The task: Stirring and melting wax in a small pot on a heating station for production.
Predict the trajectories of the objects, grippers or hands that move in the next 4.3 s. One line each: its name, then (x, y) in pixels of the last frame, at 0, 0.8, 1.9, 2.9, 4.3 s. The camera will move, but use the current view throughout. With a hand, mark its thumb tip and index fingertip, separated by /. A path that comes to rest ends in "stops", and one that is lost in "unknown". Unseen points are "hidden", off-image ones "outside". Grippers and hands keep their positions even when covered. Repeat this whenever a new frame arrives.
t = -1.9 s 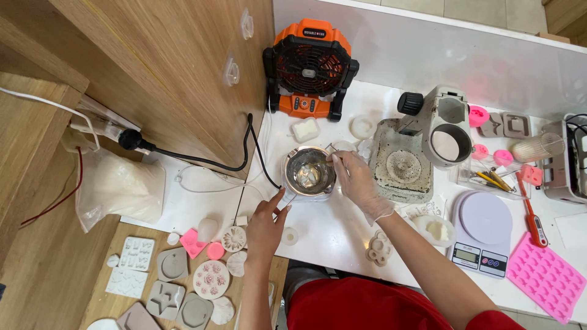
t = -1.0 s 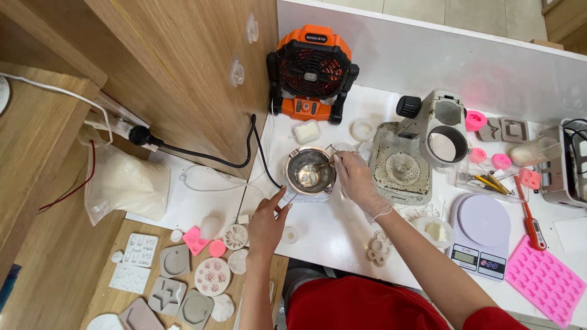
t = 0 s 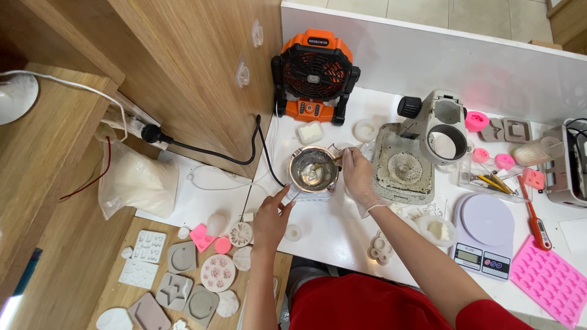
right hand: (346, 152)/(338, 158) (339, 153)/(332, 160) (338, 166)/(332, 163) (342, 167)/(334, 162) (338, 170)/(333, 164)

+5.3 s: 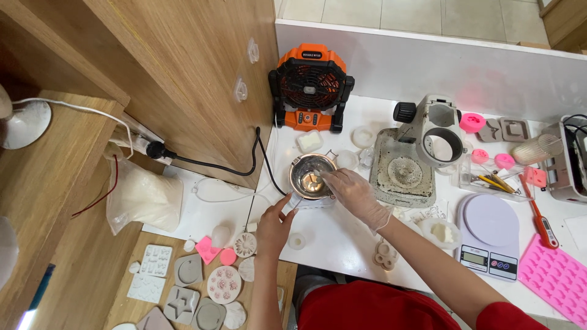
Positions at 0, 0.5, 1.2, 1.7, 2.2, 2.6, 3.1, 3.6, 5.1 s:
right hand: (332, 180)/(325, 174) (329, 177)/(322, 173) (330, 178)/(323, 174) (328, 178)/(321, 173) (331, 178)/(325, 173) (336, 181)/(331, 176) (340, 176)/(334, 171) (336, 172)/(332, 170) (325, 164)/(330, 166)

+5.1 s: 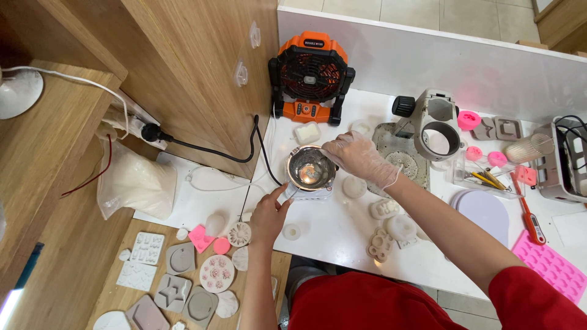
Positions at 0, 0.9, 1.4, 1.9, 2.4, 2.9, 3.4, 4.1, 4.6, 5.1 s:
gold metal stirring spoon: (324, 153) (325, 154) (331, 156) (330, 154) (332, 153) (326, 156) (327, 156) (333, 163) (330, 159) (336, 157)
left hand: (290, 202)/(286, 186) (289, 203)/(287, 186) (290, 202)/(286, 185) (290, 201)/(286, 185) (290, 200)/(287, 183) (293, 198)/(288, 182) (284, 199)/(270, 186) (277, 203)/(281, 201) stops
right hand: (325, 150)/(331, 152) (327, 149)/(335, 155) (333, 147)/(336, 148) (334, 145)/(334, 148) (338, 142)/(335, 149) (340, 145)/(333, 149) (339, 152)/(333, 156) (342, 156)/(336, 160) (337, 158)/(335, 158) (343, 153)/(341, 156)

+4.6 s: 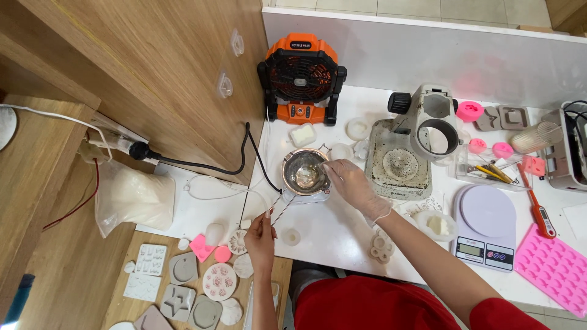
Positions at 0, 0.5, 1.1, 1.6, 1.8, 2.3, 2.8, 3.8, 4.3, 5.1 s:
right hand: (327, 167)/(325, 167) (333, 161)/(331, 164) (330, 167)/(324, 171) (332, 158)/(328, 159) (330, 163)/(326, 164) (330, 160)/(327, 163) (329, 155)/(326, 159) (329, 153)/(325, 156) (331, 151)/(328, 155) (326, 153)/(323, 160)

